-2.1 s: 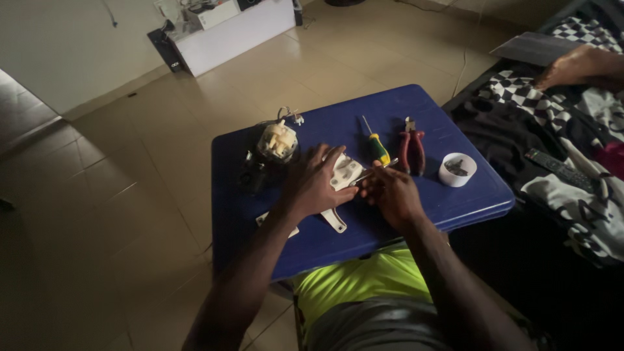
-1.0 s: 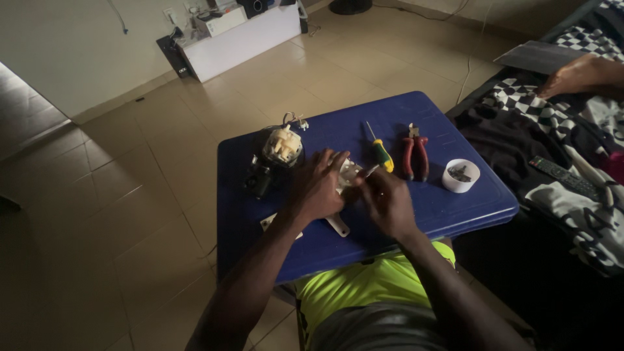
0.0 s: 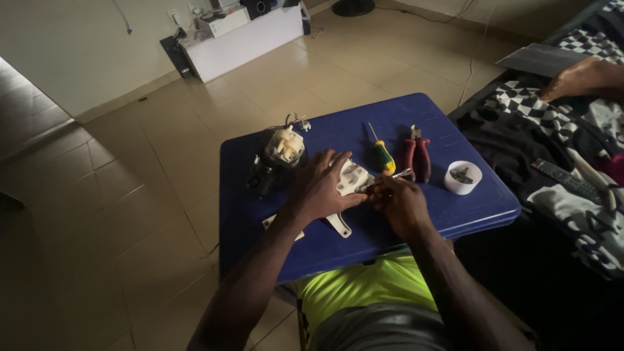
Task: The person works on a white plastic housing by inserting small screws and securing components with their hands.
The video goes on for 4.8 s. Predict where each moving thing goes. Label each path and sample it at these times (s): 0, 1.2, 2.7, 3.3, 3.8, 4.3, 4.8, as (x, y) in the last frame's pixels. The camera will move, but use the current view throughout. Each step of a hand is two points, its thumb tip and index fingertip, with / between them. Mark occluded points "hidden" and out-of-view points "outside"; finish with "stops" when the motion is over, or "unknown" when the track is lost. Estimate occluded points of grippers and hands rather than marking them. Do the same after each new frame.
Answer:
small metal wrench: (387, 180) (384, 179) (384, 179) (360, 186) (391, 177) (388, 179) (385, 178)
right hand: (387, 174)/(379, 180) (383, 175)/(374, 182) (380, 175)/(370, 183) (358, 196)/(354, 181) (389, 171)/(381, 182) stops

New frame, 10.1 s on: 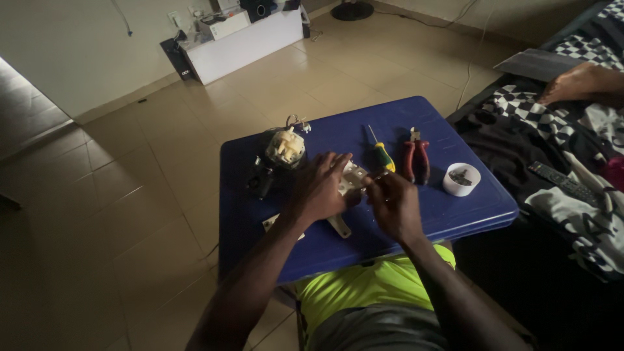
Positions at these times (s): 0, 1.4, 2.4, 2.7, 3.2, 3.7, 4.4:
small metal wrench: (373, 178) (389, 177) (389, 176) (390, 176) (382, 179) (383, 181) (362, 188)
left hand: (359, 198)/(344, 156) (358, 195)/(347, 152) (358, 197)/(346, 152) (358, 197)/(346, 152) (364, 195)/(346, 153) (359, 197)/(348, 153) (348, 191)/(345, 151)
right hand: (366, 183)/(366, 185) (380, 174)/(373, 183) (381, 174)/(373, 183) (380, 174)/(374, 183) (371, 182)/(368, 183) (383, 176)/(373, 184) (359, 192)/(357, 185)

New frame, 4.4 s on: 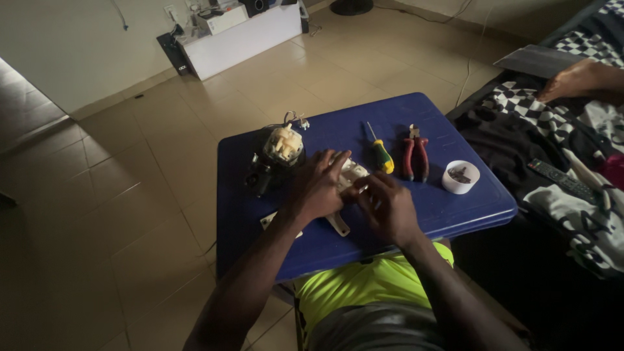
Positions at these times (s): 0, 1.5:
left hand: (348, 192)/(345, 151) (338, 190)/(327, 198)
right hand: (359, 193)/(357, 186) (393, 185)/(397, 178)

